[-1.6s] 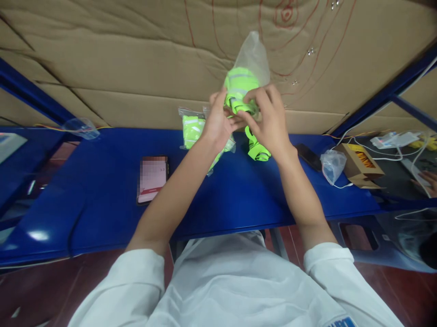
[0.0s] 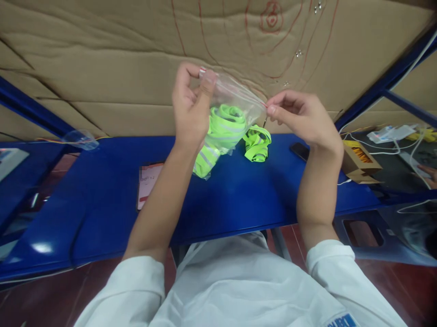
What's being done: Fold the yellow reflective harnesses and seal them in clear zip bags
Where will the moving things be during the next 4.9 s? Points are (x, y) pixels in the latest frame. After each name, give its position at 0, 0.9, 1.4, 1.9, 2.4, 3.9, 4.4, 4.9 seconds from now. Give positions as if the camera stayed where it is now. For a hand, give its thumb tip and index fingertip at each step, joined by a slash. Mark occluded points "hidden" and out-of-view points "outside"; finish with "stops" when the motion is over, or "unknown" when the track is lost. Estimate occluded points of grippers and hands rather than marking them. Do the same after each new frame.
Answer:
rolled yellow reflective harness: (226, 125) (218, 120) (223, 122) (227, 126) (228, 126) (243, 137) (241, 143) (236, 139)
clear zip bag: (229, 111) (220, 101) (224, 103) (228, 109) (230, 111) (243, 127) (241, 132) (238, 131)
left hand: (210, 64)/(209, 84) (180, 44)/(181, 68) (181, 50)/(186, 74) (196, 59)/(197, 78) (199, 67)/(195, 81) (240, 91)/(233, 101) (251, 106)/(243, 103) (252, 105)/(244, 112)
right hand: (264, 111)/(265, 111) (255, 106)/(263, 103) (260, 96)/(266, 99) (258, 94)/(260, 97) (256, 95)/(256, 101) (248, 112)/(252, 111) (246, 114)/(251, 115) (245, 111)/(248, 116)

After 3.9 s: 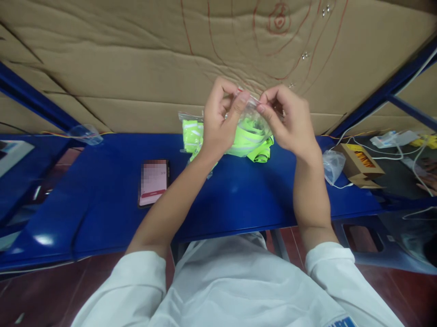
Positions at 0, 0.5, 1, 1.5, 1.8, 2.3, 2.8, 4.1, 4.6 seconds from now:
rolled yellow reflective harness: (247, 136) (244, 142) (240, 138) (235, 136) (250, 134) (233, 148) (242, 148) (262, 160) (262, 160)
clear zip bag: (248, 126) (246, 131) (242, 131) (238, 122) (252, 119) (234, 140) (242, 144) (262, 159) (262, 159)
yellow reflective harness with black buckle: (262, 151) (262, 151) (262, 151) (262, 151) (262, 151) (258, 143) (271, 133) (233, 126) (240, 138)
left hand: (246, 90)/(238, 100) (256, 106)/(248, 103) (257, 105)/(248, 111) (237, 80)/(231, 87) (255, 118)/(251, 87) (240, 137)/(227, 114) (244, 135)/(229, 116) (230, 112)/(233, 109) (244, 130)/(243, 96)
right hand: (253, 112)/(257, 111) (251, 114)/(255, 115) (250, 110)/(252, 115) (259, 106)/(262, 112) (274, 93)/(273, 105) (259, 150)/(257, 141) (275, 129)/(273, 119) unknown

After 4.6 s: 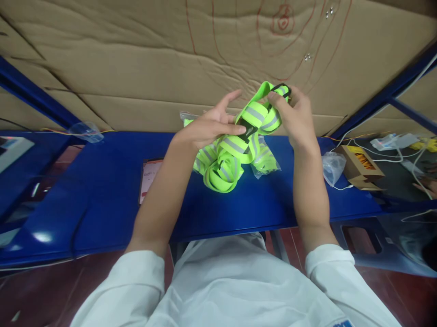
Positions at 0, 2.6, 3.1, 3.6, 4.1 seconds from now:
yellow reflective harness with black buckle: (242, 138) (235, 159) (233, 163) (234, 161) (232, 167)
left hand: (247, 130)/(246, 96) (247, 132)/(255, 113) (243, 131)/(251, 123) (246, 128)/(253, 114) (249, 136)/(244, 133)
right hand: (265, 94)/(267, 97) (252, 118)/(255, 126) (256, 134)/(252, 123) (253, 118)/(259, 126) (251, 119)/(257, 129)

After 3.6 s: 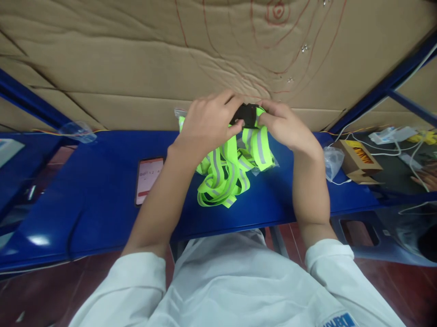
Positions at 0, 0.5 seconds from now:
left hand: (242, 124)/(250, 109) (246, 133)/(240, 129)

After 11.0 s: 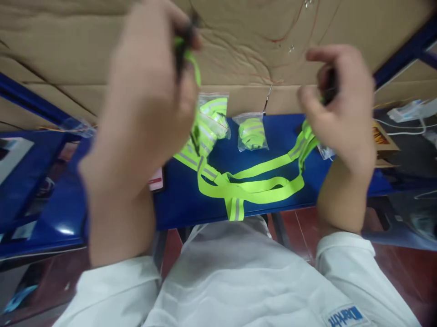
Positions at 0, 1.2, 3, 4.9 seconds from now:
yellow reflective harness with black buckle: (239, 177) (248, 156) (230, 130) (222, 127)
left hand: (193, 88)/(212, 49) (250, 123)/(259, 71) (237, 92)/outside (189, 15)/(217, 69)
right hand: (309, 95)/(307, 60) (260, 100)/(237, 91) (235, 46)/(232, 36) (221, 55)/(225, 68)

